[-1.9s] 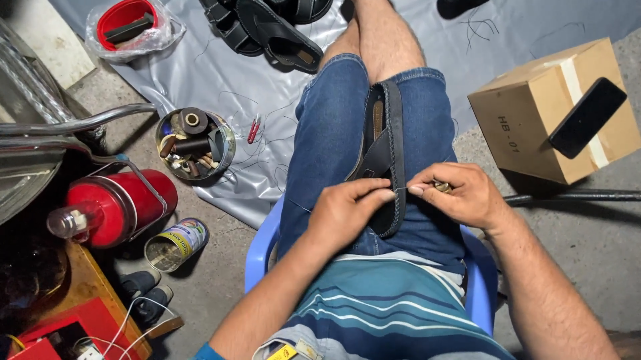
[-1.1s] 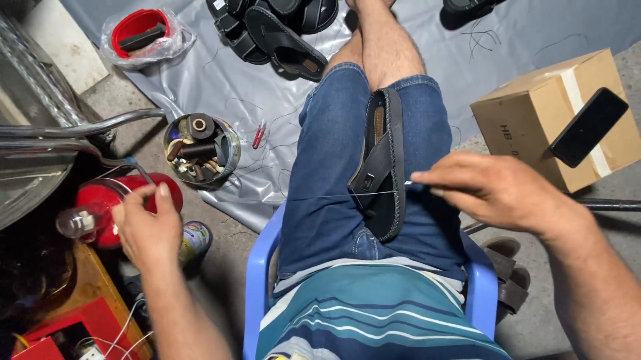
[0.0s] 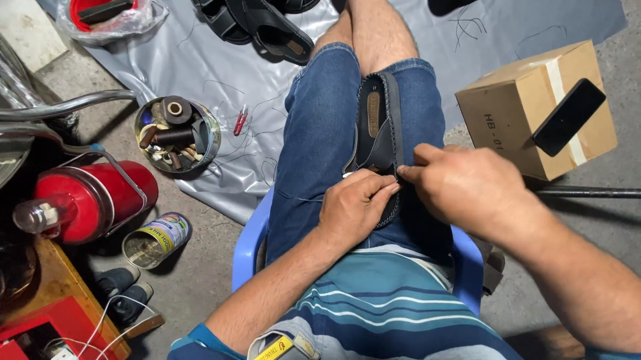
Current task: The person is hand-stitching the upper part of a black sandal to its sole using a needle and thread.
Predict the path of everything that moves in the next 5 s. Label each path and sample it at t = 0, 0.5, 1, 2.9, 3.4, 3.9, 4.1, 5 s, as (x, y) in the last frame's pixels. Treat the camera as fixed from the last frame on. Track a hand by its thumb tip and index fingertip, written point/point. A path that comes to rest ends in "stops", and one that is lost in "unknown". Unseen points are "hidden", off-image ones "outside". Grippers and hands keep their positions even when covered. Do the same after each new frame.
black sandal with stitched edge: (379, 150) (378, 150) (385, 149) (380, 150) (383, 147) (387, 154) (381, 170) (388, 161)
brass-handled stitching awl: hidden hidden hidden (476, 173) (429, 171) (435, 173) (436, 188) (440, 202)
thin sewing thread: (298, 198) hidden hidden (381, 176) (395, 171) (389, 176) (389, 189) (403, 195)
left hand: (396, 187)/(394, 182) (388, 196)/(387, 187) (390, 187)/(401, 174) (356, 180)/(364, 181) (371, 216)/(375, 216) (367, 181)/(371, 156) (392, 215)/(376, 180) (378, 202)/(388, 186)
right hand: (414, 186)/(406, 177) (415, 183)/(398, 171) (422, 185)/(402, 169) (495, 110)/(504, 131) (409, 175)/(403, 157) (406, 170)/(403, 167) (408, 185)/(404, 183) (411, 201)/(408, 200)

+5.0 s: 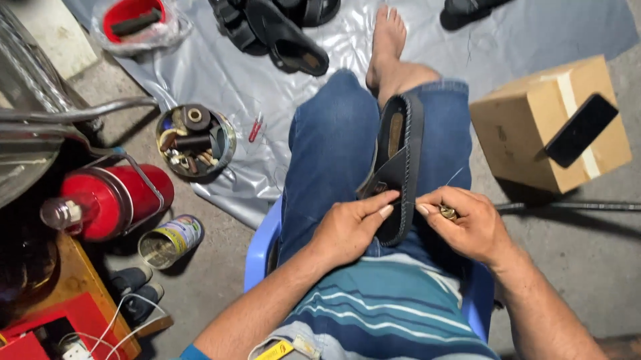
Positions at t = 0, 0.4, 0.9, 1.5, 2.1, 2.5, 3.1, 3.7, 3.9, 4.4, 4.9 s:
black sandal with stitched edge: (397, 170) (395, 183) (389, 182) (391, 174) (394, 168) (397, 165) (393, 168) (390, 170) (389, 173) (395, 169) (391, 166)
brass-handled stitching awl: (447, 211) (441, 223) hidden hidden hidden hidden hidden hidden (463, 196) (446, 210) outside
thin sewing thread: (411, 203) (406, 212) (329, 195) (315, 202) (314, 205) (317, 194) (314, 210) (396, 217) (419, 202) (391, 202) (442, 179)
left hand: (387, 209)/(396, 194) (384, 227)/(393, 207) (195, 194)/(200, 194) (398, 212)/(390, 197) (409, 204)/(408, 196) (403, 207)/(404, 199) (401, 214)/(407, 208) (393, 204)/(389, 196) (390, 201)/(383, 197) (385, 217)/(381, 195) (380, 208)/(386, 206)
right hand: (419, 209)/(415, 208) (418, 222)/(420, 219) (468, 189)/(442, 160) (439, 208)/(405, 189) (441, 202)/(416, 187) (429, 209)/(412, 187) (427, 207)/(408, 189) (448, 221)/(419, 190) (473, 218)/(452, 176) (421, 213)/(408, 206) (633, 126)/outside

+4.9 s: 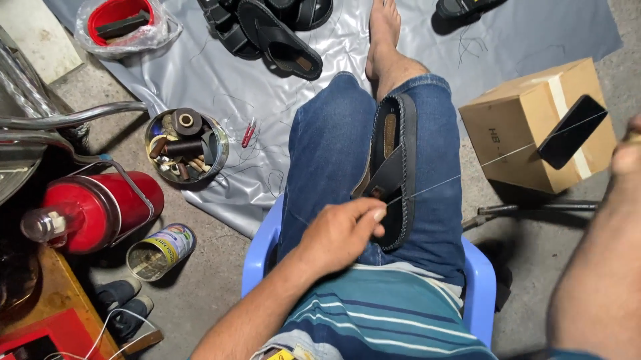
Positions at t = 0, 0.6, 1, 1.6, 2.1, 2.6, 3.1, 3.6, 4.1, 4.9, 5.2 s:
brass-handled stitching awl: (633, 139) (452, 192) (459, 201) (415, 194) hidden hidden hidden hidden (411, 193) (472, 197) (534, 161)
thin sewing thread: (441, 183) (402, 200) (409, 201) (350, 197) (304, 207) (306, 208) (305, 207) (314, 208) (307, 205) (398, 205) (393, 200)
left hand: (382, 214)/(386, 212) (401, 229)/(394, 187) (392, 223)/(393, 184) (250, 191)/(241, 183) (404, 210)/(398, 199) (410, 206)/(406, 198) (406, 208)/(405, 198) (413, 223)/(422, 214) (393, 208)/(393, 204) (390, 221)/(385, 200) (387, 201)/(380, 195)
right hand: (622, 129)/(639, 80) (427, 191)/(420, 186) (430, 209)/(430, 207) (444, 211)/(415, 191) (445, 203)/(411, 189) (435, 203)/(415, 187) (425, 200)/(412, 189) (427, 205)/(413, 190) (429, 206)/(411, 190) (441, 207)/(431, 208) (401, 200)/(397, 193)

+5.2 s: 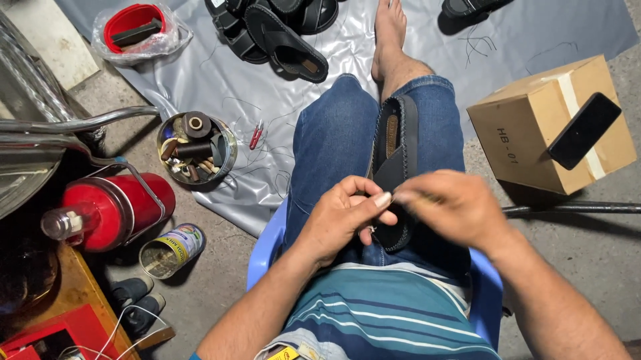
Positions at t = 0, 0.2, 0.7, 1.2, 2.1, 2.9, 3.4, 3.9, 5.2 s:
brass-handled stitching awl: (537, 158) (566, 143) (449, 190) (455, 192) (424, 186) hidden hidden (410, 183) (410, 188)
thin sewing thread: (392, 198) (430, 177) (416, 194) (408, 192) (359, 185) (309, 207) stops
left hand: (385, 199)/(379, 193) (379, 201)/(383, 211) (392, 240)/(397, 237) (391, 200)/(394, 174) (270, 190)/(263, 181) (411, 201)/(398, 177) (413, 198)/(394, 179) (401, 204)/(397, 190) (400, 199)/(388, 189)
right hand: (400, 197)/(396, 190) (587, 108)/(586, 104) (424, 188)/(423, 182) (421, 189)/(418, 186) (458, 202)/(424, 184) (442, 197)/(418, 178) (433, 190)/(414, 178) (427, 192)/(413, 180) (429, 195)/(413, 181)

